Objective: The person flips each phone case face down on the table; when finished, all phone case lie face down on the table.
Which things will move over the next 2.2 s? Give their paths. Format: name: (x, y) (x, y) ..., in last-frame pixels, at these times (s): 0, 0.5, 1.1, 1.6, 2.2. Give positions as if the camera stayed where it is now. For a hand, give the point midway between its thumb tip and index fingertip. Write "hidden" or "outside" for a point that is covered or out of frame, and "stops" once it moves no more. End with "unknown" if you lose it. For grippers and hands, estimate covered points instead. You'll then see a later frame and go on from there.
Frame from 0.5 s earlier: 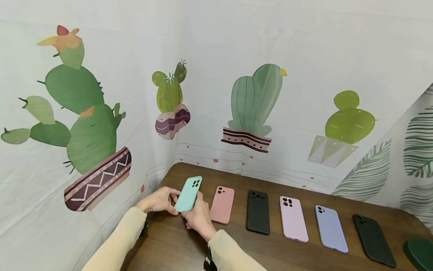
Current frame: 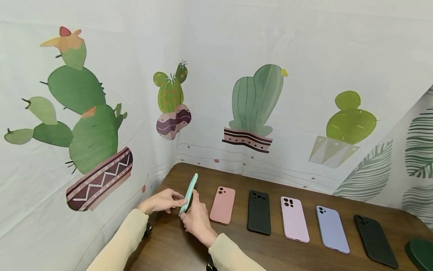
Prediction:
left hand: (186, 202) (183, 200) (176, 193) (176, 196) (177, 202)
right hand: (188, 201) (183, 205) (181, 209) (184, 208) (188, 208)

